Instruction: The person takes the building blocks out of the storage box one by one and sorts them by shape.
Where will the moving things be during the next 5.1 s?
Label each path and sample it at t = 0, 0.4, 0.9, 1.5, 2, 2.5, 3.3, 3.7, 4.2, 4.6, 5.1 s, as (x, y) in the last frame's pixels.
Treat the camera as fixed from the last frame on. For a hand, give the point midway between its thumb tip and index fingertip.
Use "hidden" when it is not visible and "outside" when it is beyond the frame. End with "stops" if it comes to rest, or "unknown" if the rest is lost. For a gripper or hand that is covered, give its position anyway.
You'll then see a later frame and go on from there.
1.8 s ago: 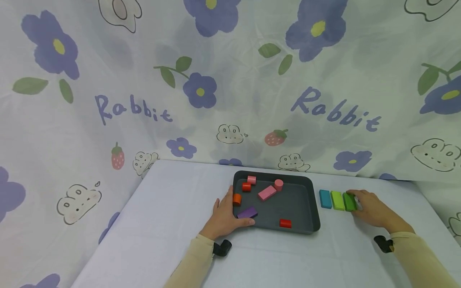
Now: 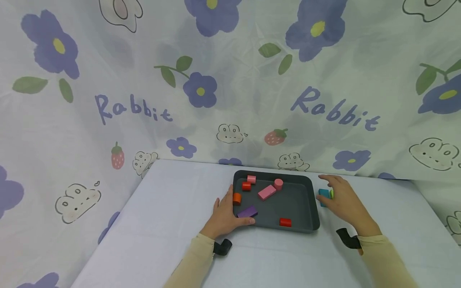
pink rectangular block: (267, 192) (267, 192) (267, 192) (267, 192) (267, 192) (267, 192) (265, 192) (265, 192) (267, 189) (271, 189) (278, 190)
right hand: (313, 188) (300, 183) (286, 179) (270, 176) (264, 181) (262, 187) (259, 196) (259, 197) (261, 192) (264, 190) (271, 189)

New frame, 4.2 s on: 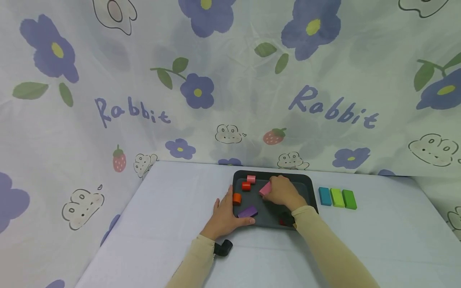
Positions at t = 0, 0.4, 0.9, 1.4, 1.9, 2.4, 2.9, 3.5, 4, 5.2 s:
pink rectangular block: (267, 189) (270, 189) (277, 189) (284, 190) (293, 192) (301, 194) (313, 198) (328, 199) (340, 202) (363, 202)
right hand: (260, 192) (264, 189) (271, 189) (277, 191) (286, 193) (295, 196) (307, 199) (322, 201) (335, 204) (356, 205)

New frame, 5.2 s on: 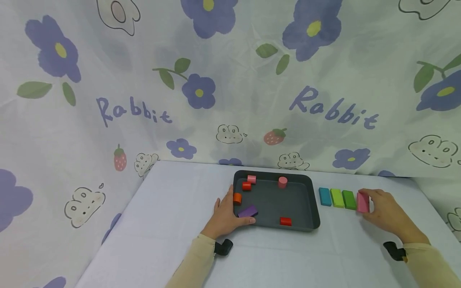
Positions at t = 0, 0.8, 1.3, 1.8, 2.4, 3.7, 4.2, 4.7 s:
right hand: (356, 205) (356, 203) (354, 203) (353, 200) (338, 199) (281, 196) (261, 198) (245, 204)

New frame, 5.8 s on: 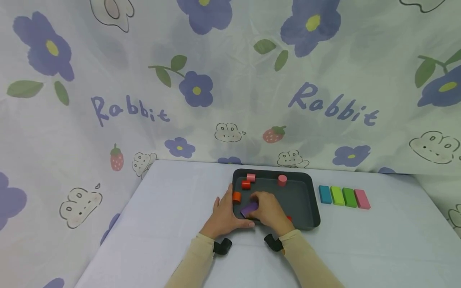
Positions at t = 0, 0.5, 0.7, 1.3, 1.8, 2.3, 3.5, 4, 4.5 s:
purple rectangular block: (249, 209) (250, 206) (250, 206) (250, 206) (251, 205) (254, 201) (286, 194) (300, 193) (313, 193)
right hand: (241, 209) (242, 208) (242, 209) (243, 209) (244, 208) (247, 204) (280, 196) (294, 195) (307, 195)

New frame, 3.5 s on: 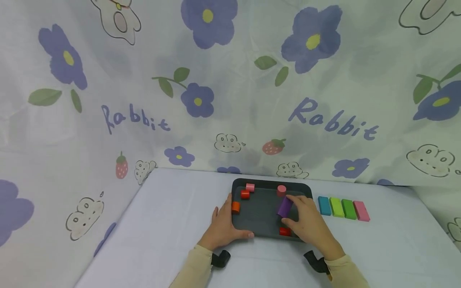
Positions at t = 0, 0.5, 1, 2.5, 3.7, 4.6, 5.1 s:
purple rectangular block: (285, 207) (299, 207) (312, 207) (361, 208) (374, 202) (371, 204) (372, 205)
right hand: (278, 209) (293, 209) (306, 209) (356, 210) (369, 205) stops

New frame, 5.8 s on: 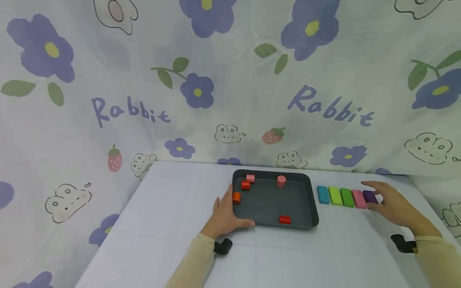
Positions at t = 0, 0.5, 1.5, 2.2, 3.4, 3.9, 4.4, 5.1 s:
right hand: (358, 196) (341, 190) (308, 181) (288, 174) (276, 180) stops

